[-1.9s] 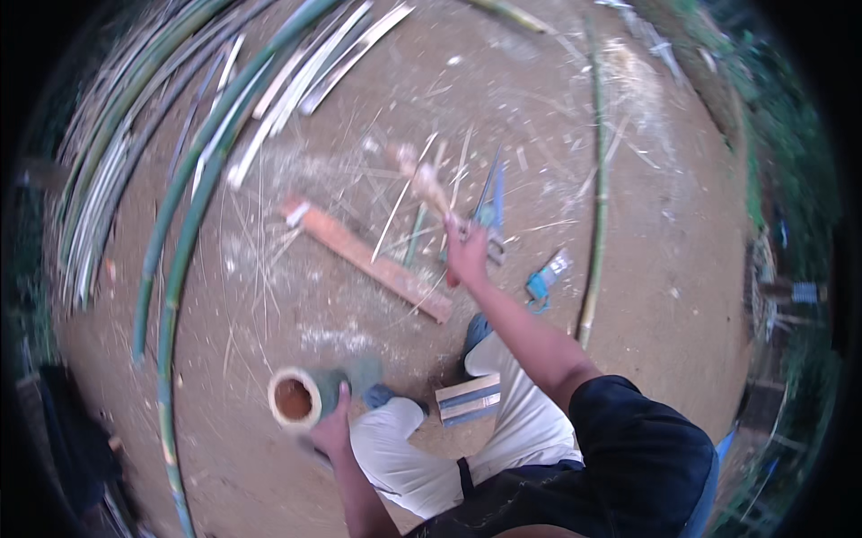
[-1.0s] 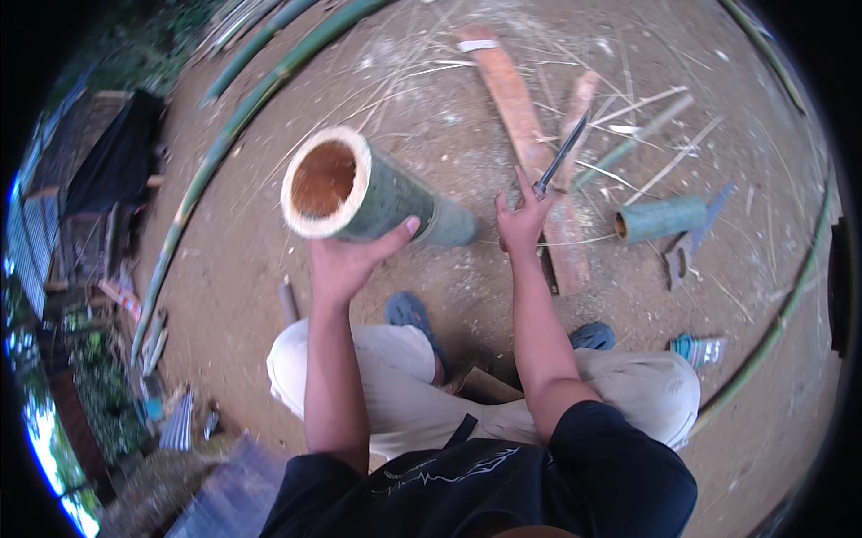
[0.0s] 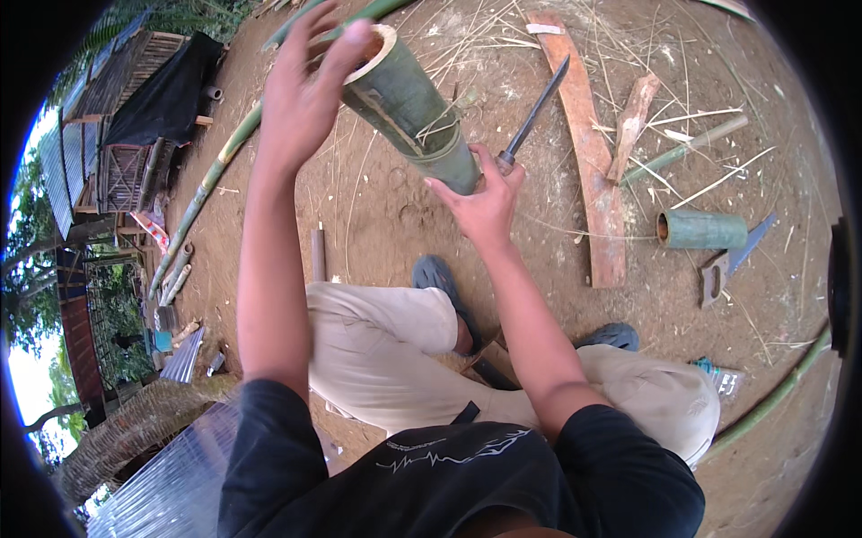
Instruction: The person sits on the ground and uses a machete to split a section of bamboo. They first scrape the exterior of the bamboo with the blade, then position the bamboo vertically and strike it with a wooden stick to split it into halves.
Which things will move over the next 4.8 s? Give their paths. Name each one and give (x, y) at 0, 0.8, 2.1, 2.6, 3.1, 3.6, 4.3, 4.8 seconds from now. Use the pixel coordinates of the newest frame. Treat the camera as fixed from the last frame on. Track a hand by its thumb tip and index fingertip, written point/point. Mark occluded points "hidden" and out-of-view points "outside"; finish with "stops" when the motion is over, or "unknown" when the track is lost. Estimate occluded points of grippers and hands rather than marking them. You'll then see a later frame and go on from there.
long green bamboo section: (415, 114) (362, 128) (398, 135) (400, 148) (447, 102) (529, 80) (475, 84) (458, 67)
machete with wooden handle: (523, 132) (425, 118) (650, 74) (474, 159) (526, 124) (597, 136) hidden (524, 88)
left hand: (364, 27)/(341, 9) (315, 61)/(320, 53) (331, 28)/(327, 18) (393, 50)/(352, 34) (467, 25)/outside outside outside outside
right hand: (431, 186)/(472, 147) (417, 178)/(449, 122) (548, 164)/(496, 169) (485, 188)/(483, 221) (517, 166)/(519, 188) (582, 152)/(584, 172) (738, 26)/(616, 17) (533, 113)/(528, 149)

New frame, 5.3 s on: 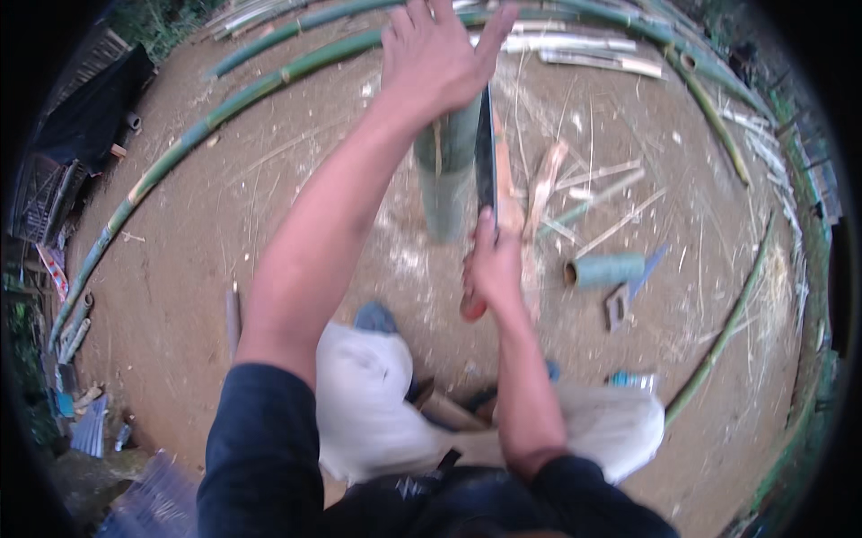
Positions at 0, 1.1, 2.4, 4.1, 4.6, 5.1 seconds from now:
long green bamboo section: (446, 161) (441, 140) (438, 179) (426, 145) (434, 145) (413, 123)
machete with wooden handle: (486, 182) (745, 173) (656, 220) (554, 129) (478, 174) (464, 157)
left hand: (498, 6)/outside (416, 20)/(408, 4) (451, 80)/(414, 83) (437, 45)/(414, 63) (437, 12)/(418, 34) (431, 1)/(423, 28)
right hand: (482, 213)/(469, 239) (774, 203)/(685, 146) (616, 263)/(552, 244) (571, 183)/(522, 223) (489, 167)/(476, 216) (465, 177)/(463, 211)

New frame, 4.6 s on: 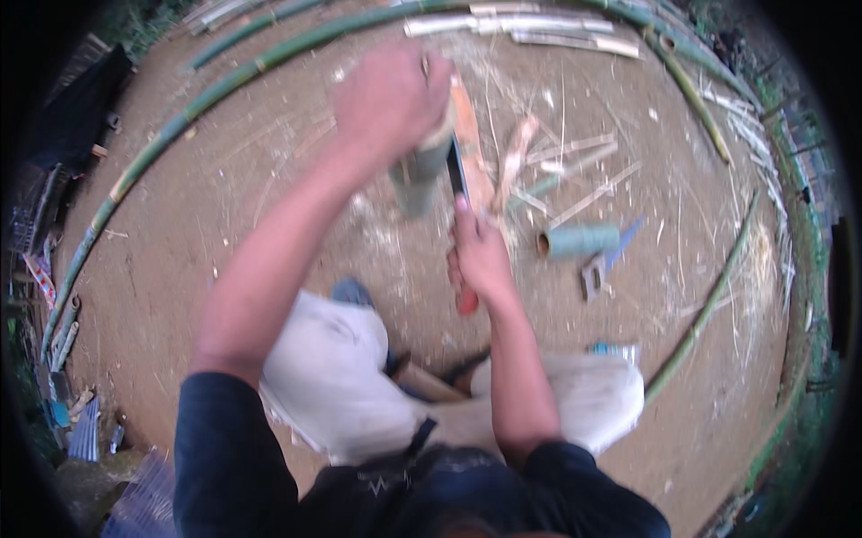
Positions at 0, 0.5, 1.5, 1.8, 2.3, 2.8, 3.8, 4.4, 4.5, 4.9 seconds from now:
long green bamboo section: (420, 164) (400, 143) (402, 162) (390, 130) (422, 137) (396, 147) (397, 150) (423, 155) (428, 158) (367, 144)
machete with wooden handle: (458, 188) (445, 171) (434, 201) (477, 168) (478, 197) (438, 188) (444, 162) (450, 180) (453, 180) (460, 186)
left hand: (430, 40)/(408, 56) (424, 27)/(413, 50) (416, 164)/(373, 109) (384, 76)/(352, 50) (443, 76)/(426, 45) (393, 58)/(372, 55) (388, 47)/(375, 40) (451, 67)/(437, 51) (445, 64)/(429, 52) (315, 47)/(323, 43)
right hand: (469, 183)/(456, 226) (446, 190)/(443, 220) (434, 235)/(430, 239) (453, 216)/(446, 217) (453, 227)/(454, 227) (428, 238)/(435, 221) (438, 189)/(444, 209) (432, 211)/(428, 230) (440, 216)/(434, 232) (421, 212)/(436, 228)

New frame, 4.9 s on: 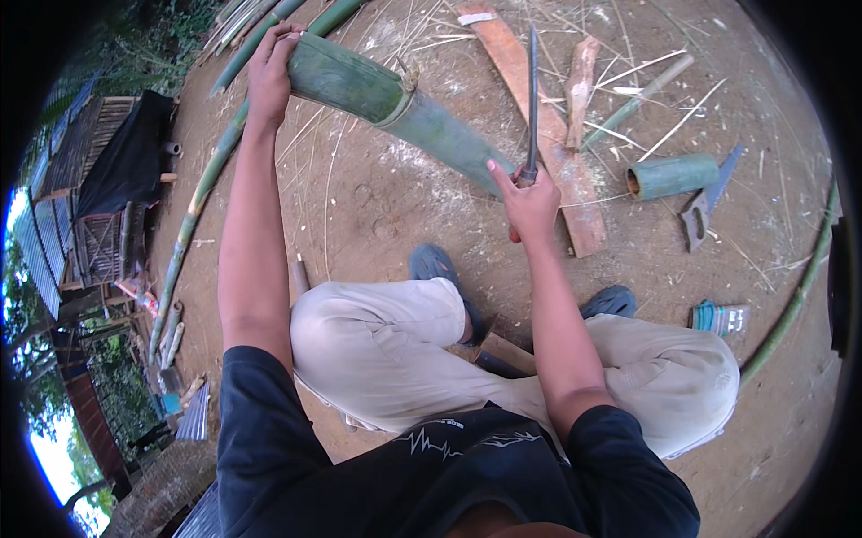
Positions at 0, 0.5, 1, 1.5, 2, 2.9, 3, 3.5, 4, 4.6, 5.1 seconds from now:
long green bamboo section: (397, 108) (380, 120) (408, 118) (428, 119) (403, 122) (334, 140) (330, 149) (328, 132) (366, 100) (337, 112) (336, 118)
machete with wooden handle: (532, 128) (518, 142) (515, 166) (501, 158) (459, 164) (463, 155) (447, 165) (443, 172) (473, 142) (448, 112) (450, 139)
left hand: (291, 36)/(301, 27) (250, 60)/(278, 53) (312, 57)/(325, 53) (420, 178)/(414, 189) (430, 186)/(397, 195) (276, 87)/(242, 86) (265, 97)/(235, 99) (272, 60)/(247, 63) (315, 25)/(288, 23) (289, 55)/(267, 52) (284, 61)/(263, 56)
right hand: (491, 167)/(516, 182) (481, 186)/(513, 179) (472, 196)/(503, 202) (467, 190)/(495, 200) (424, 180)/(440, 199) (458, 192)/(466, 193) (448, 206)/(458, 202) (448, 209)/(458, 212) (478, 182)/(487, 183) (456, 146)/(464, 158) (460, 154)/(473, 175)

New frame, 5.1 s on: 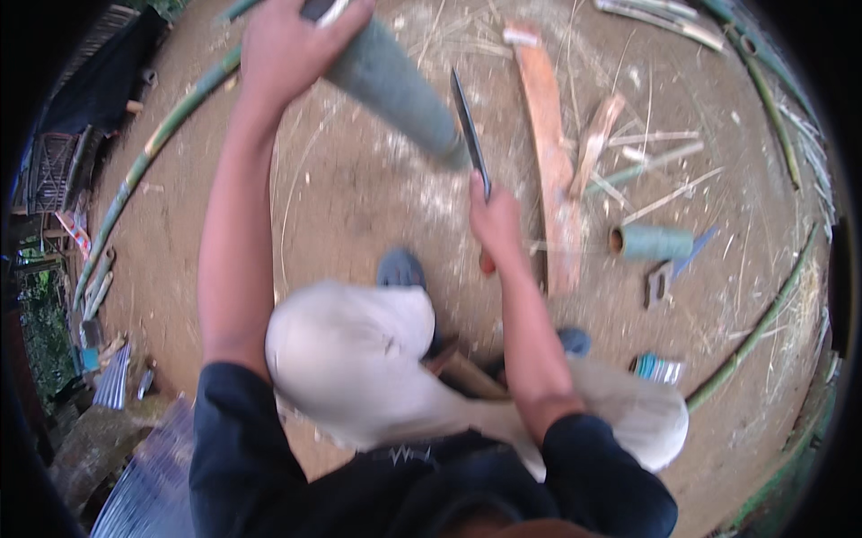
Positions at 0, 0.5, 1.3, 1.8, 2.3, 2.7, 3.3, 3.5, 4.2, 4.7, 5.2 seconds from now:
long green bamboo section: (393, 91) (391, 89) (342, 199) (342, 206) (365, 223) (397, 237) (373, 218) (360, 150) (461, 145) (402, 136) (408, 142)
machete with wooden handle: (474, 151) (492, 194) (350, 229) (479, 174) (476, 207) (508, 216) (505, 200) (510, 175) (445, 182) (402, 162) (444, 148)
left hand: outside outside (239, 245)/(222, 225) (237, 259)/(227, 252) (278, 298)/(285, 292) (443, 182)/(433, 160) (439, 130)/(414, 124) (369, 19)/(315, 41) (361, 73)/(297, 65) (262, 107)/(273, 99) (277, 116)/(295, 115)
right hand: (482, 171)/(483, 194) (488, 196)/(491, 213) (405, 248)/(420, 243) (478, 211)/(491, 216) (481, 236)/(492, 249) (507, 248)/(507, 266) (494, 230)/(489, 249) (496, 205)/(491, 227) (452, 262)/(469, 261) (440, 221)/(456, 222) (449, 210)/(458, 216)

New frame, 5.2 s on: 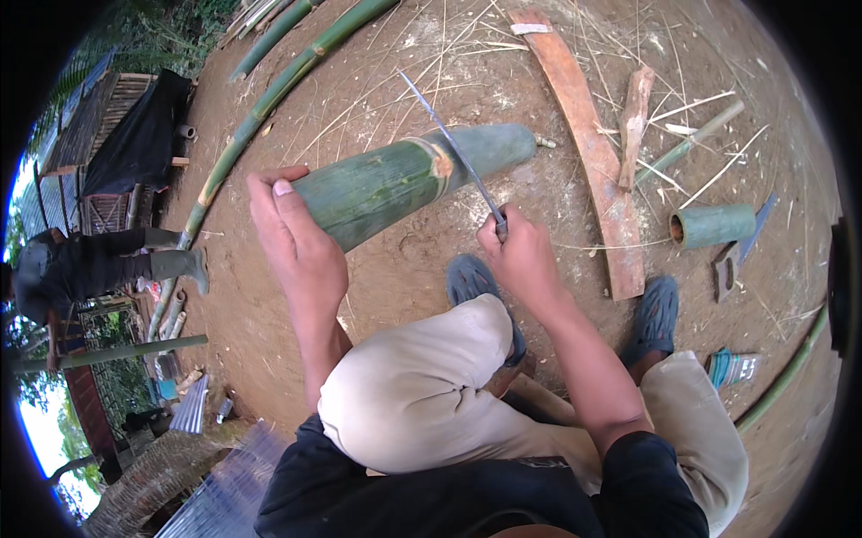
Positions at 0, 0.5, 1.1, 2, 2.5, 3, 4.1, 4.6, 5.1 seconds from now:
long green bamboo section: (411, 178) (421, 190) (415, 197) (416, 200) (418, 202) (430, 196) (434, 198) (430, 203) (447, 197)
machete with wooden handle: (465, 168) (406, 218) (434, 176) (383, 203) (449, 180) (460, 159) (380, 239) (426, 184) (437, 170)
left hand: (275, 185)/(297, 176) (304, 214)/(304, 207) (285, 232)/(299, 216) (283, 234)/(297, 221) (288, 231)/(298, 221) (327, 227)/(314, 218) (331, 233)/(318, 220) (329, 237)/(318, 223) (354, 240)/(336, 225)
right hand: (482, 232)/(495, 235) (476, 246)/(490, 240) (468, 249)/(487, 242) (451, 262)/(468, 245) (476, 233)/(492, 227) (487, 232)/(500, 231) (470, 248)/(484, 243) (486, 240)/(499, 236) (484, 241)/(498, 233)

